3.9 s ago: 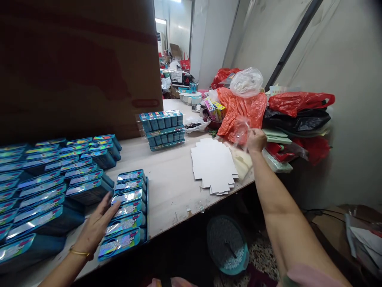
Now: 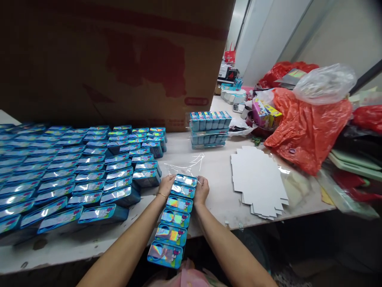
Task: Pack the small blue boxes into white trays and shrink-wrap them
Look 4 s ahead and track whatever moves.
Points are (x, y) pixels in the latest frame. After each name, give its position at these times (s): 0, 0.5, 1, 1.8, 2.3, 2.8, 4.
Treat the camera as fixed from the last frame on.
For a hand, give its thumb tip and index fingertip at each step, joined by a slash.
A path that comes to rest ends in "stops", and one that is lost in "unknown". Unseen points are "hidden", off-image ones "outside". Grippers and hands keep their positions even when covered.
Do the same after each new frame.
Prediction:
tray filled with six blue boxes: (175, 219) (173, 231) (173, 229) (173, 229) (174, 224) (173, 226) (173, 218)
clear plastic wrap sleeve: (184, 166) (185, 166) (187, 169) (188, 166) (191, 169) (194, 174) (183, 188)
left hand: (176, 176)/(179, 178) (177, 181)/(178, 184) (172, 190)/(172, 178) (178, 181)/(178, 183) (171, 195)/(174, 194) (170, 199)/(166, 202) (163, 205)/(162, 207)
right hand: (201, 178)/(197, 179) (199, 185)/(197, 187) (201, 196)/(203, 189) (205, 187)/(205, 191) (200, 204)/(199, 202) (197, 212)/(199, 215) (195, 209)/(194, 211)

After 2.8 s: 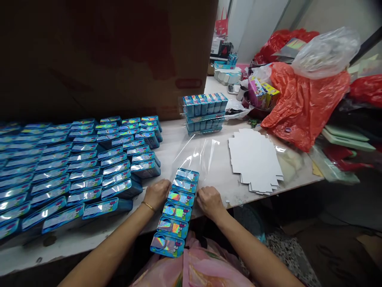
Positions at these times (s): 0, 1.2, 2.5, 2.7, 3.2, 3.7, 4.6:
tray filled with six blue boxes: (177, 211) (176, 205) (172, 209) (178, 187) (176, 185) (175, 179) (185, 189)
clear plastic wrap sleeve: (192, 161) (183, 176) (171, 198) (178, 185) (177, 187) (175, 182) (184, 191)
left hand: (171, 187)/(168, 190) (165, 194)/(164, 195) (162, 233)/(161, 239) (167, 213)/(166, 217) (165, 216)/(165, 218) (162, 228)/(165, 229) (134, 196)/(142, 196)
right hand: (199, 196)/(200, 199) (196, 194)/(196, 195) (196, 226)/(199, 231) (199, 212)/(200, 217) (181, 223)/(177, 224) unknown

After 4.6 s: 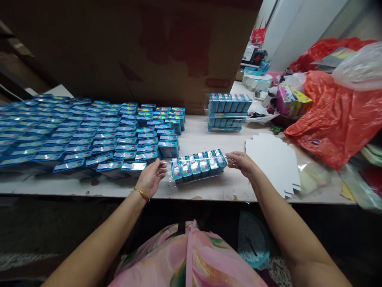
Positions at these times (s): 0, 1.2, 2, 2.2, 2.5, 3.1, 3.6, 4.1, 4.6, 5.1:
tray filled with six blue boxes: (199, 167) (196, 168) (229, 90) (234, 80) (233, 83) (236, 83) stops
clear plastic wrap sleeve: (198, 168) (195, 169) (229, 90) (234, 80) (233, 83) (236, 83) stops
white and teal foldable cardboard tray: (273, 162) (273, 162) (273, 162) (273, 162) (273, 162) (273, 162) (272, 156) (210, 174) (208, 176) (211, 180)
left hand: (159, 160)/(164, 163) (162, 170)/(167, 173) (203, 65)/(200, 70) (213, 56)/(211, 59) (217, 58)/(216, 60) (203, 93)/(203, 95) (196, 189)/(198, 192) (187, 191)/(193, 187) (193, 197)/(198, 194) (198, 191)/(195, 194)
right hand: (228, 154)/(230, 157) (227, 156)/(223, 160) (267, 67)/(270, 73) (269, 56)/(271, 61) (264, 60)/(263, 65) (260, 120)/(260, 125) (255, 165)/(256, 162) (187, 208)/(189, 194) (222, 208)/(211, 198) (221, 211)/(216, 200)

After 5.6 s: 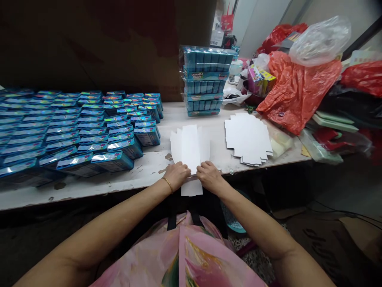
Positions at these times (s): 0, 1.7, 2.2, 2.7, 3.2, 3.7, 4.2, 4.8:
white and teal foldable cardboard tray: (191, 153) (189, 147) (186, 151) (198, 156) (186, 171) (177, 187) (173, 188) (172, 190)
left hand: (191, 174)/(187, 177) (192, 175)/(190, 176) (193, 181)/(192, 178) (196, 164)/(189, 160) (177, 150)/(177, 145) (183, 156)/(183, 157) (176, 157)/(177, 160) (176, 159)/(174, 151)
right hand: (200, 173)/(200, 176) (198, 173)/(196, 174) (209, 162)/(206, 153) (196, 137)/(199, 134) (181, 183)/(182, 178) (191, 163)/(186, 163) (187, 154)/(187, 155) (187, 160)/(187, 148)

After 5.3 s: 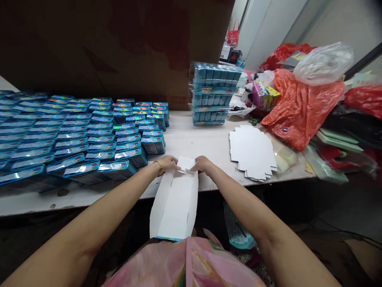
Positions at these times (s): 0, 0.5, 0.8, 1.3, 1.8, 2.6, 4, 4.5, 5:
white and teal foldable cardboard tray: (175, 203) (175, 202) (175, 203) (173, 204) (172, 193) (187, 166) (197, 172) (192, 176) (181, 179)
left hand: (181, 170)/(178, 164) (176, 171)/(177, 165) (178, 170)/(177, 169) (177, 173)/(177, 170) (173, 173)/(172, 159) (181, 179)/(182, 172) (187, 184)/(186, 180) (188, 182)/(179, 179) (179, 191)/(179, 174)
right hand: (191, 171)/(194, 161) (180, 164)/(184, 169) (182, 173)/(182, 170) (184, 174)/(182, 171) (187, 170)/(185, 165) (194, 181)/(193, 177) (205, 183)/(204, 181) (197, 188)/(200, 184) (144, 153)/(142, 125)

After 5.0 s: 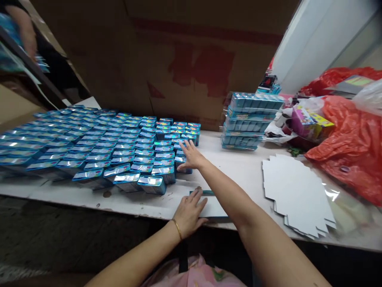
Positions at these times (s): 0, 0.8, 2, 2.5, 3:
white and teal foldable cardboard tray: (210, 206) (200, 205) (201, 210) stops
pair of small blue boxes: (183, 163) (188, 161) (200, 179) (206, 179) (205, 179)
small blue box: (185, 152) (192, 151) (206, 163) (206, 160) (221, 150)
left hand: (206, 221)/(209, 200) (189, 203)/(191, 184) (190, 204)/(190, 184) (196, 186)/(195, 172) (191, 193)/(194, 180)
right hand: (178, 170)/(180, 143) (188, 166)/(188, 143) (199, 188)/(192, 165) (208, 159)/(207, 157) (225, 152)/(227, 141)

